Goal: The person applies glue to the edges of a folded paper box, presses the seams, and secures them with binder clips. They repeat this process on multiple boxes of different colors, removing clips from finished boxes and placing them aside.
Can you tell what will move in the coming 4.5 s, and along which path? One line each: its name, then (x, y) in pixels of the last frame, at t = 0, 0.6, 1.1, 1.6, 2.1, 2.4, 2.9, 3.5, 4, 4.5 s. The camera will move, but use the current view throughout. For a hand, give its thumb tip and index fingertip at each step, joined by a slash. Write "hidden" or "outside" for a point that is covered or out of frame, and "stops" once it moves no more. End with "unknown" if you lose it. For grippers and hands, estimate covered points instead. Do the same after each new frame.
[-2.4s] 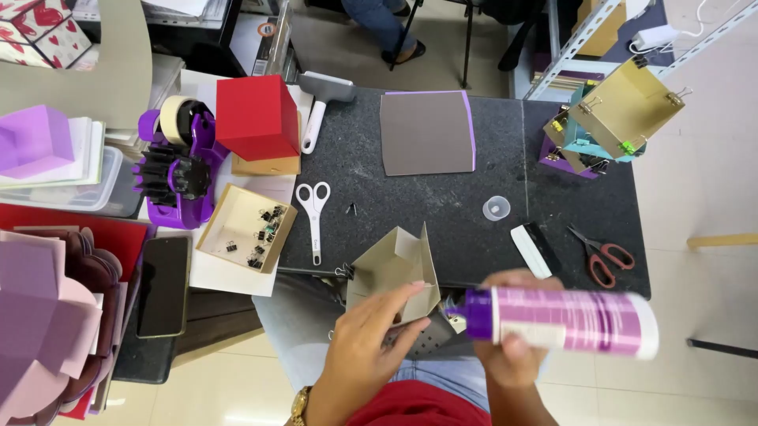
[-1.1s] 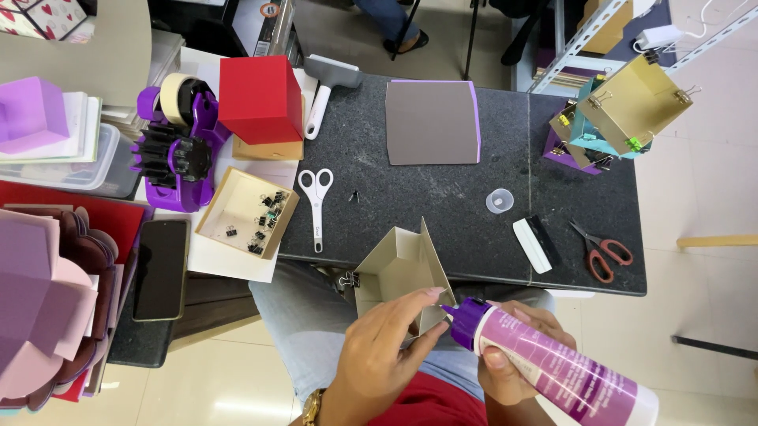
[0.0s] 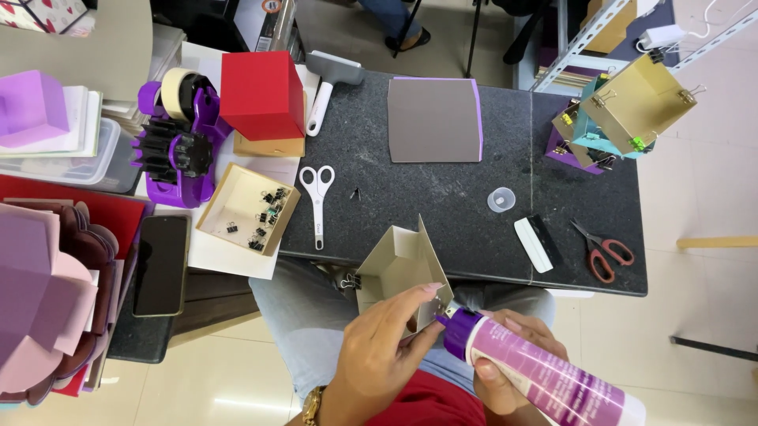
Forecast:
gray folded paper box: (400, 272) (399, 273) (396, 273) (397, 273) (405, 283) (399, 280) (405, 281) (397, 285) (412, 305) (412, 300)
purple glue bottle: (542, 369) (537, 364) (535, 364) (533, 367) (577, 190) (545, 181) (527, 182) (524, 182) (518, 185) (518, 185)
left hand: (440, 319)/(434, 291) (436, 320)/(438, 292) (437, 315)/(433, 290) (437, 315)/(428, 289) (433, 322)/(419, 290) (428, 319)/(417, 288) (429, 319)/(413, 283) (411, 319)/(398, 276) (425, 337)/(419, 286) (419, 323)/(403, 279)
right hand: (481, 358)/(515, 328) (475, 346)/(514, 324) (476, 346)/(520, 327) (476, 349)/(524, 332) (545, 184)/(553, 189) (521, 180)/(530, 189) (498, 188)/(522, 189) (499, 197)/(548, 187) (432, 319)/(442, 283) (445, 310)/(454, 295)

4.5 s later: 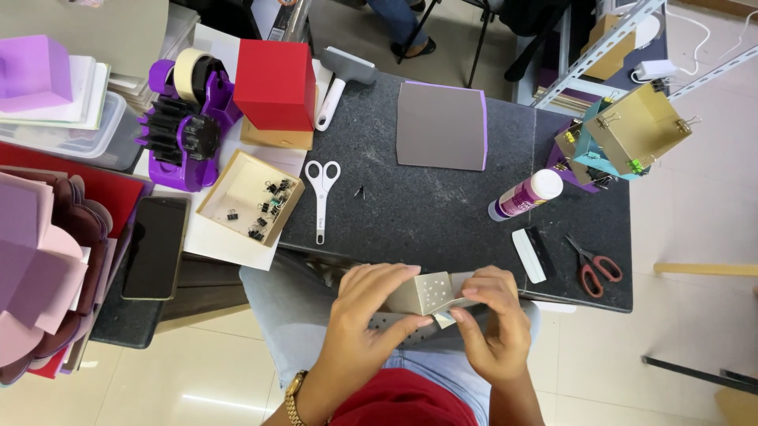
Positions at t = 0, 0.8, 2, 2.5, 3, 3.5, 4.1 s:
gray folded paper box: (424, 296) (414, 304) (410, 290) (406, 287) (412, 286) (417, 296) (415, 298)
left hand: (431, 318)/(417, 275) (436, 340)/(448, 298) (430, 330)/(432, 318) (428, 327)/(429, 322) (433, 337)/(400, 261) (441, 349)/(420, 284) (438, 358)/(419, 283)
right hand: (455, 308)/(465, 295) (451, 315)/(438, 300) (439, 328)/(441, 328) (438, 326)/(433, 326) (444, 330)/(430, 332) (445, 355)/(435, 350) (442, 358)/(431, 362)

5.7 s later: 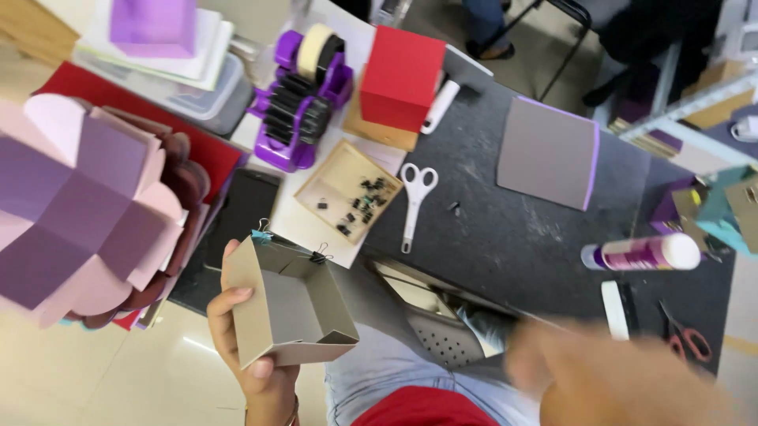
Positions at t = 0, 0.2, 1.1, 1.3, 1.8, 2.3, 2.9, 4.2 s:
gray folded paper box: (290, 302) (250, 303) (255, 297) (257, 292) (325, 298) (463, 335) (503, 360) (494, 334)
black binder clip: hidden hidden hidden hidden (404, 211) (528, 391) (556, 425) (472, 298)
left hand: (269, 361)/(252, 299) (230, 363)/(218, 304) (230, 354)/(224, 296) (236, 350)/(226, 293) (310, 358)/(303, 287) (491, 408)/(464, 326) outside/(510, 354) (475, 348)/(446, 253)

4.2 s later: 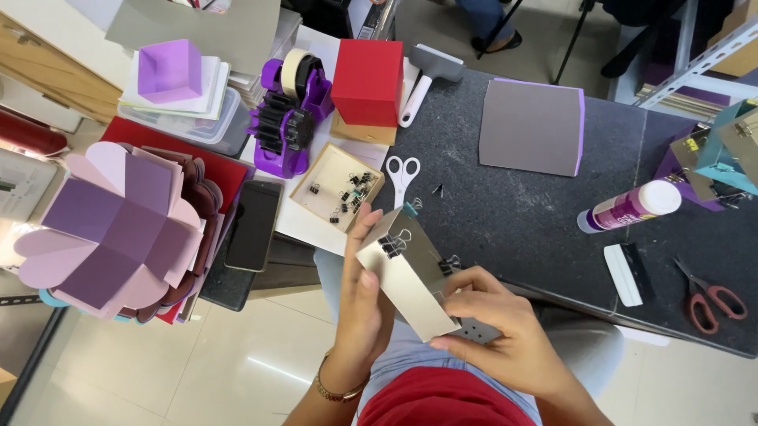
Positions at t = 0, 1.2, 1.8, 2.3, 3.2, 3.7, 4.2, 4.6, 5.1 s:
gray folded paper box: (413, 275) (457, 267) (481, 303) (479, 303) (480, 264) (490, 284) (520, 311) stops
purple glue bottle: (629, 207) (629, 207) (629, 207) (629, 207) (642, 205) (698, 262) (748, 411) (714, 404) (713, 399)
black binder clip: (392, 245) (433, 219) hidden hidden hidden hidden hidden hidden hidden
left hand: (374, 276)/(375, 213) (488, 356)/(403, 241) (488, 331)/(461, 317) (466, 324)/(468, 303) (515, 322)/(500, 336) (505, 332)/(516, 335) (513, 354)/(521, 352) stops
right hand: (431, 343)/(431, 318) (480, 332)/(496, 319) (499, 319)/(506, 318) (559, 267)/(581, 249) (620, 200)/(675, 205) (675, 260)/(715, 256) (701, 422)/(657, 367) (659, 407)/(660, 357) (652, 396)/(641, 356)

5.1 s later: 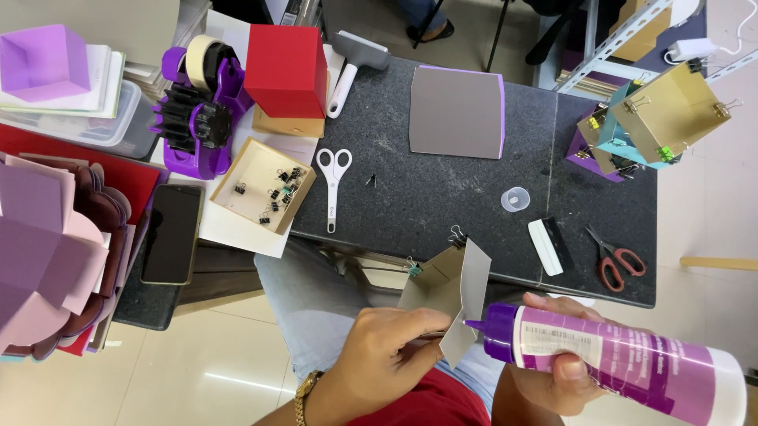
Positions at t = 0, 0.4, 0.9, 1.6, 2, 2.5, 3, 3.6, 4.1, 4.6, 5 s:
gray folded paper box: (447, 296) (445, 292) (444, 290) (442, 288) (441, 289) (439, 286) (436, 287) (417, 282) (419, 283) (424, 332) (429, 312)
purple glue bottle: (614, 353) (613, 361) (608, 362) (589, 387) (591, 378) (593, 373) (655, 267) (558, 188) (544, 188) stops
left hand: (442, 338)/(452, 335) (442, 335)/(449, 332) (434, 333)/(445, 330) (439, 330)/(449, 324) (446, 330)/(450, 323) (443, 329)/(450, 325) (432, 329)/(441, 323) (418, 322)/(419, 315) (418, 323)/(422, 316) (419, 345)/(425, 338) (422, 327)/(422, 308)
right hand: (564, 358)/(556, 322) (563, 368)/(566, 328) (554, 374)/(579, 340) (539, 393)/(571, 360) (537, 386)/(572, 342) (544, 382)/(530, 315) (606, 248)/(633, 250) (543, 183)/(576, 180) (524, 194)/(568, 193) (441, 321)/(429, 319) (454, 297)/(448, 299)

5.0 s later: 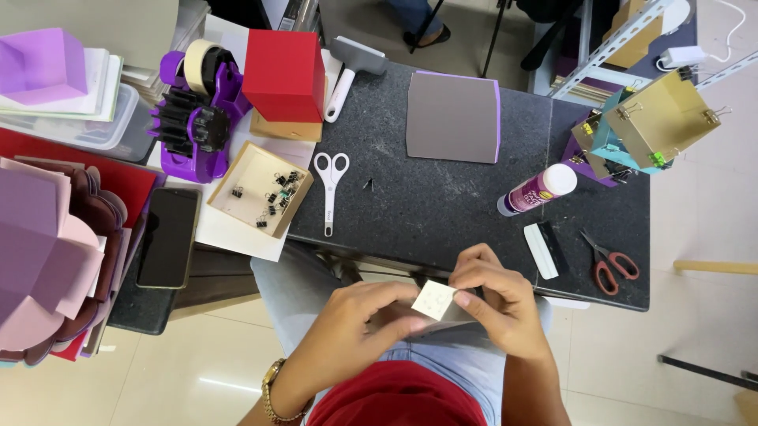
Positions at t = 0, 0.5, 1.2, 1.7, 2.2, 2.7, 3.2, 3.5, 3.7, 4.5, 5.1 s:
gray folded paper box: (429, 310) (433, 319) (435, 301) (437, 307) (438, 317) (444, 320) (429, 309) (418, 337) (419, 345) (425, 333) (426, 325)
black binder clip: hidden hidden hidden hidden hidden hidden (406, 243) (417, 251) (424, 255) (460, 278) (458, 276)
left hand: (421, 324)/(422, 306) (419, 312)/(422, 318) (422, 310)/(422, 298) (424, 321)/(442, 294) (429, 331)/(440, 313) (432, 335)/(450, 312) (436, 315)/(441, 291) (409, 293)/(428, 287) (412, 296)/(433, 295) (429, 349)/(450, 314) (428, 360)/(444, 330)
right hand: (454, 295)/(447, 297) (460, 314)/(448, 314) (450, 281)/(450, 296) (462, 294)/(443, 303) (453, 308)/(435, 318) (455, 309)/(438, 321) (450, 301)/(432, 294) (433, 311)/(415, 304) (429, 305)/(439, 312) (449, 338)/(442, 343) (451, 351)/(439, 358)

